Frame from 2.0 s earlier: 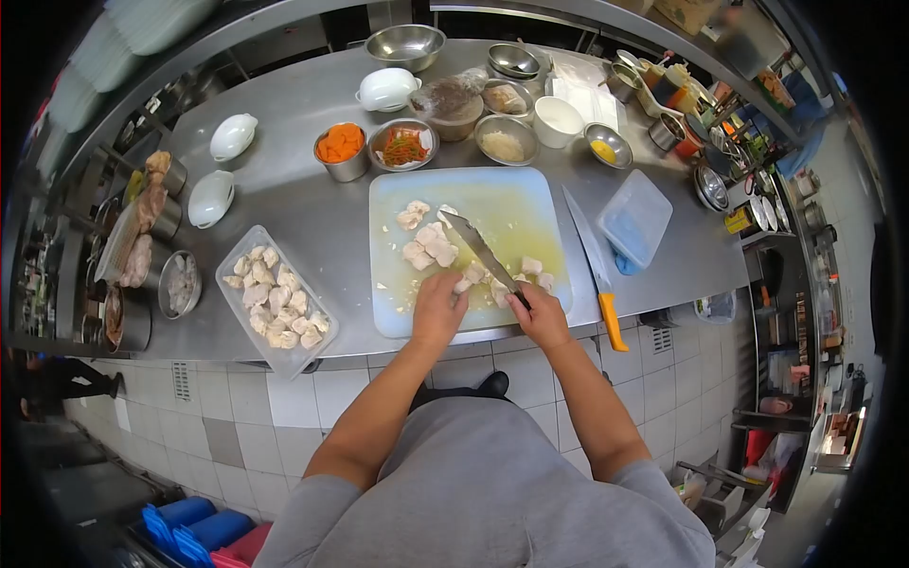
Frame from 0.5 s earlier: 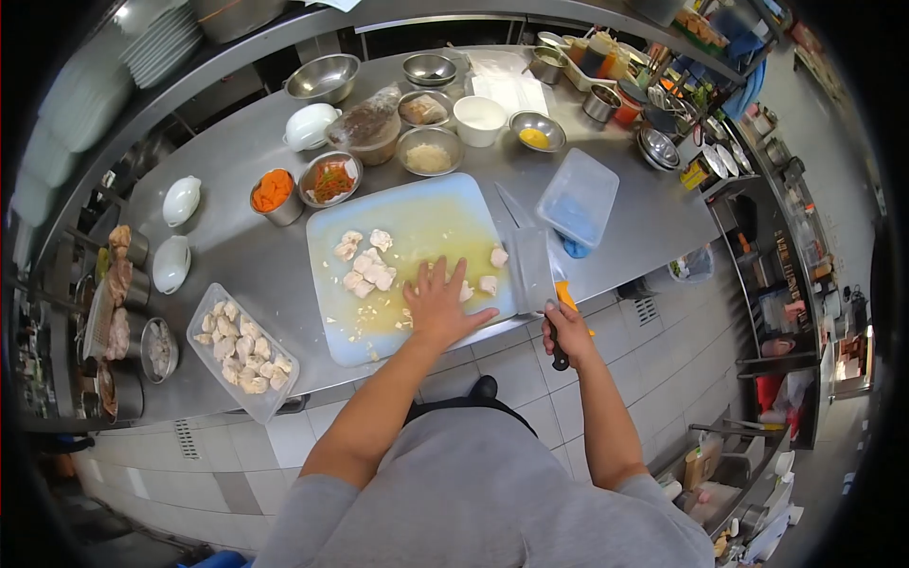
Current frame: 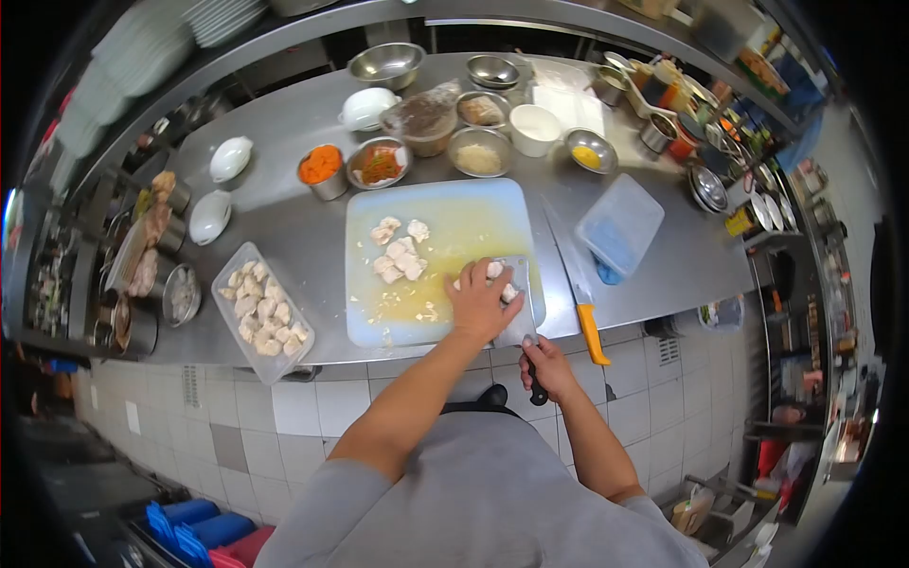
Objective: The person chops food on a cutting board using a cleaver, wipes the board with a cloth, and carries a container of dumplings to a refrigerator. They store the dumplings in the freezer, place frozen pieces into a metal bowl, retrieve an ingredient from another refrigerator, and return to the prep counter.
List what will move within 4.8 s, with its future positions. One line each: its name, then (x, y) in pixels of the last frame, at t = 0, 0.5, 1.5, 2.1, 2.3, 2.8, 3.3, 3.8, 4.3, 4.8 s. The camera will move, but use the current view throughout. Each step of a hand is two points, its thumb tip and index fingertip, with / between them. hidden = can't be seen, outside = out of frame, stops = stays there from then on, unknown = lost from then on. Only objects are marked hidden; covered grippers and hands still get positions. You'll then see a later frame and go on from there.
steel cleaver with black handle: (517, 310) (366, 315) (529, 313) (535, 305) (535, 300) (532, 301) (481, 273) (463, 241) (445, 238) (452, 232)
small batch of cut chicken chunks: (497, 283) (336, 286) hidden hidden hidden hidden hidden hidden hidden hidden
large cluster of chicken pieces: (399, 261) (399, 261) (435, 276) (453, 294) (455, 295) (456, 296) (450, 292) (450, 285) stops
left hand: (520, 298)/(507, 270) (350, 293)/(334, 276) (444, 294)/(430, 260) (454, 323)/(447, 296) (455, 324)/(448, 302) (455, 326)/(449, 305) (446, 317)/(435, 296) (435, 299)/(431, 281) (434, 297)/(433, 281) (435, 290)/(424, 269)
right hand: (525, 337)/(522, 346) (382, 339)/(386, 347) (518, 362)/(528, 360) (532, 352)/(542, 350) (531, 348)/(541, 347) (532, 348)/(541, 346) (491, 323)/(501, 319) (474, 291)/(484, 283) (457, 281)/(468, 278) (463, 283)/(472, 267)

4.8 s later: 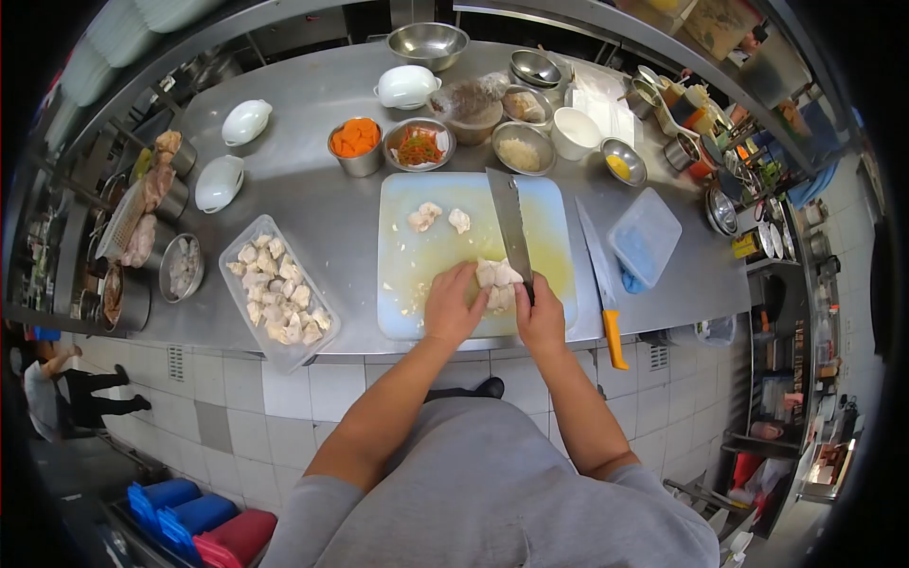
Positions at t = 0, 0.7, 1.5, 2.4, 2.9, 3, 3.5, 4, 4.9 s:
steel cleaver with black handle: (511, 230) (518, 235) (520, 235) (522, 237) (516, 260) (505, 269) (521, 257) (522, 254) (566, 285)
large cluster of chicken pieces: (497, 281) (500, 284) (497, 284) (496, 288) (496, 290) (496, 285) (497, 290) (497, 288) (512, 268)
left hand: (484, 287)/(474, 264) (492, 282)/(482, 270) (486, 280)/(477, 269) (472, 281)/(472, 271) (487, 313)/(487, 297) (491, 314)/(493, 301) (492, 312)/(492, 302) (492, 312)/(493, 304) (495, 292)/(497, 270)
right hand: (518, 283)/(527, 267) (523, 282)/(530, 279) (523, 287)/(530, 281) (520, 293)/(528, 288) (520, 321)/(529, 311) (509, 322)/(520, 314) (521, 318)/(532, 311) (524, 316)/(533, 310) (566, 325)/(564, 338)

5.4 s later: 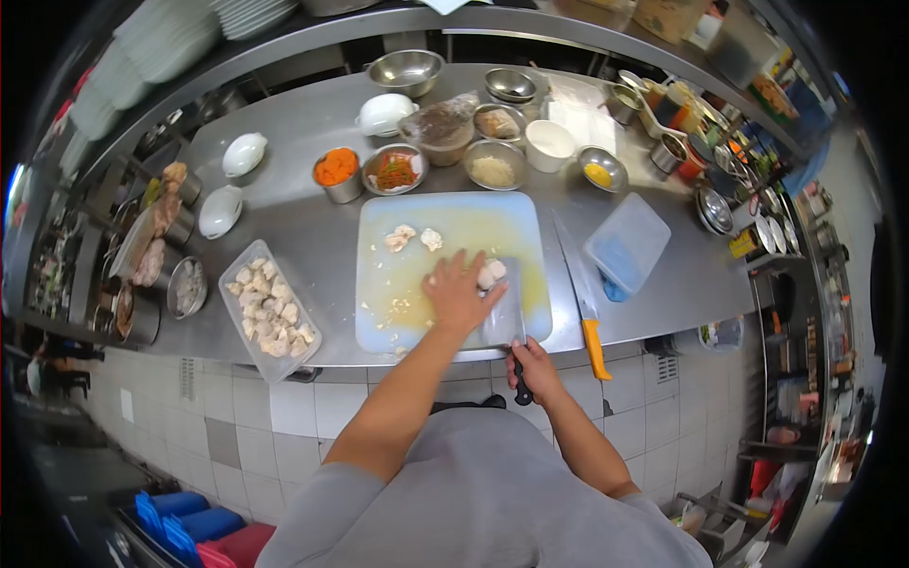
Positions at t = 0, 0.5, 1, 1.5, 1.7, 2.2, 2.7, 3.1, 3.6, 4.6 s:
steel cleaver with black handle: (504, 307) (373, 319) (357, 293) (495, 308) (474, 293) (412, 247) (428, 253) (510, 296) (510, 295) (420, 233)
large cluster of chicken pieces: (489, 274) (343, 273) (250, 285) hidden hidden hidden hidden hidden hidden hidden
elongated chicken piece: (399, 237) (399, 237) (399, 237) (420, 260) (419, 292) (420, 296) (416, 289) (420, 245) (318, 257) hidden
small chicken piece: (432, 239) (432, 239) (432, 239) (432, 239) (432, 239) (432, 239) (432, 239) (435, 242) (335, 261) hidden
left hand: (495, 278)/(479, 251) (348, 281)/(331, 265) (270, 268)/(250, 254) (407, 258)/(405, 262) (403, 288)/(401, 297) (403, 308)/(398, 292) (405, 302)/(399, 278) (428, 244)/(423, 220) (339, 271)/(324, 244) (414, 354)/(356, 302)
right hand: (514, 338)/(510, 347) (393, 345)/(397, 354) (381, 338)/(390, 337) (494, 353)/(498, 357) (483, 345)/(490, 347) (419, 302)/(428, 296) (436, 308)/(445, 303) (506, 338)/(515, 340) (513, 337)/(518, 339) (445, 252)/(449, 244)

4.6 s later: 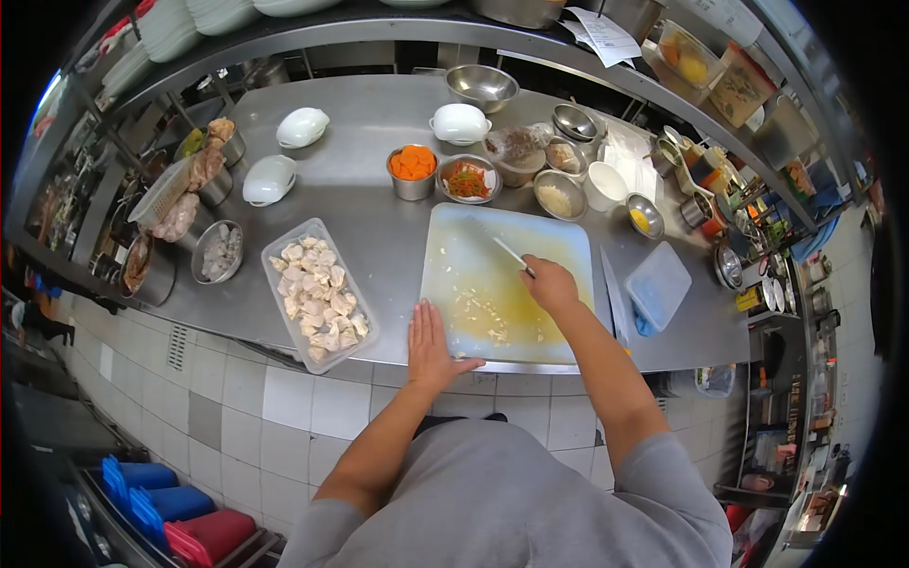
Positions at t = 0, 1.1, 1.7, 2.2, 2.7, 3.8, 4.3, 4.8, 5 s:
steel cleaver with black handle: (501, 246) (498, 326) (568, 276) (480, 286) (582, 328) (462, 326) (580, 368) (694, 455) (708, 443)
small pale food scraps: (479, 310) (481, 310) (557, 273) (473, 299) (570, 323) (453, 320) (573, 363) (693, 448) (706, 437)
left hand: (478, 360)/(431, 302) (504, 317)/(467, 279) (471, 307)/(433, 277) (453, 289)/(416, 276) (467, 318)/(429, 282) (476, 335)/(442, 292) (418, 314)/(419, 312) (485, 332)/(477, 325) (664, 360)/(664, 357)
right hand: (523, 269)/(526, 261) (501, 364)/(503, 370) (577, 298)/(573, 313) (511, 300)/(519, 306) (583, 355)/(579, 368) (469, 360)/(469, 377) (583, 404)/(576, 417) (686, 477)/(677, 485) (701, 462)/(692, 469)

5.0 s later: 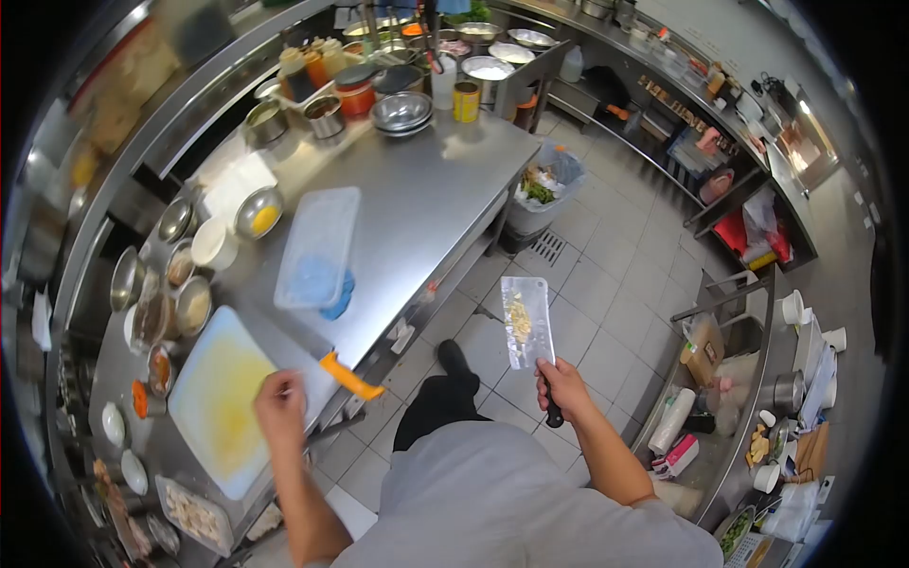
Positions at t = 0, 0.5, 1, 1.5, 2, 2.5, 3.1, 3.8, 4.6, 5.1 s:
steel cleaver with black handle: (528, 325) (570, 205) (564, 168) (561, 191) (610, 248) (586, 221) (534, 259) (541, 263) (488, 268) (534, 261)
blue cloth: (324, 285) (324, 285) (324, 285) (324, 285) (324, 285) (324, 285) (242, 369) (198, 473) (246, 499) (277, 433)
small pale food scraps: (518, 321) (563, 199) hidden hidden hidden hidden hidden hidden hidden hidden
left hand: (295, 380)/(295, 376) (527, 194)/(525, 177) (519, 172)/(502, 145) (514, 175)/(495, 149) (512, 159)/(492, 141) (358, 293)/(332, 306) (203, 361)/(193, 365) (178, 472)/(170, 467) (210, 499)/(201, 486) (280, 418)/(275, 404)
right hand: (540, 356)/(539, 371) (581, 230)/(579, 244) (574, 184)/(575, 186) (581, 211)/(573, 198) (616, 256)/(620, 259) (591, 229)/(593, 231) (536, 275)/(538, 276) (546, 280)/(549, 281) (505, 282)/(508, 282) (543, 279)/(547, 280)

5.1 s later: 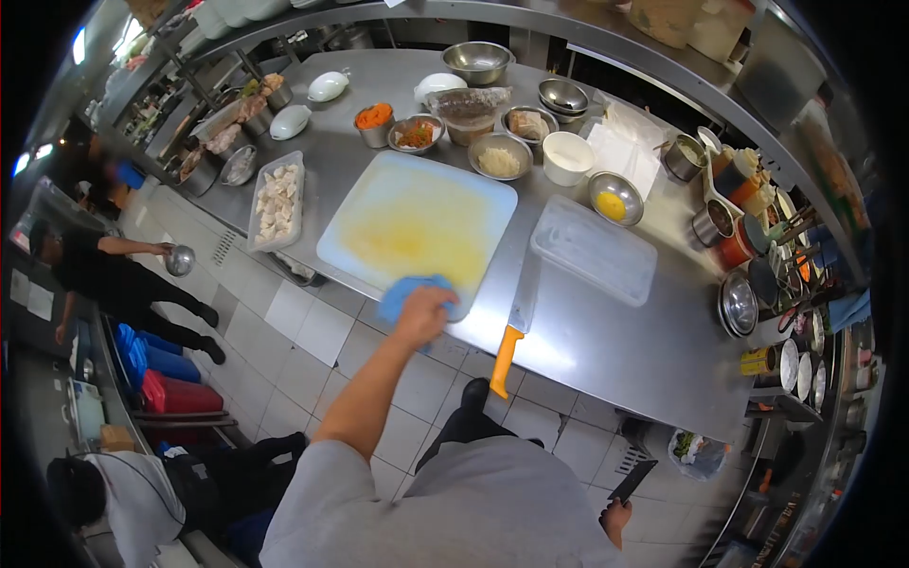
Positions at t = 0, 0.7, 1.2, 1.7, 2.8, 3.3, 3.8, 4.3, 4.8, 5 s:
steel cleaver with black handle: (632, 481) (669, 445) (632, 413) (650, 418) (711, 439) (694, 526) (690, 524) (687, 446) (477, 402) (410, 376)
blue cloth: (415, 295) (508, 335) (626, 354) (625, 368) (628, 373) (655, 326) (710, 410) (601, 410) (340, 411) (325, 394)
left hand: (438, 306)/(452, 298) (531, 380)/(534, 351) (642, 416)/(648, 378) (664, 339)/(657, 332) (658, 339)/(665, 347) (663, 364)/(672, 340) (703, 437)/(714, 426) (594, 439)/(596, 419) (335, 420)/(326, 406) (306, 393)/(301, 382)
right hand: (617, 494)/(616, 497) (656, 462)/(667, 450) (618, 440)/(622, 420) (633, 462)/(634, 436) (689, 465)/(688, 463) (671, 542)/(669, 542) (665, 542)/(664, 542) (668, 480)/(668, 479) (491, 455)/(495, 430) (421, 424)/(429, 397)

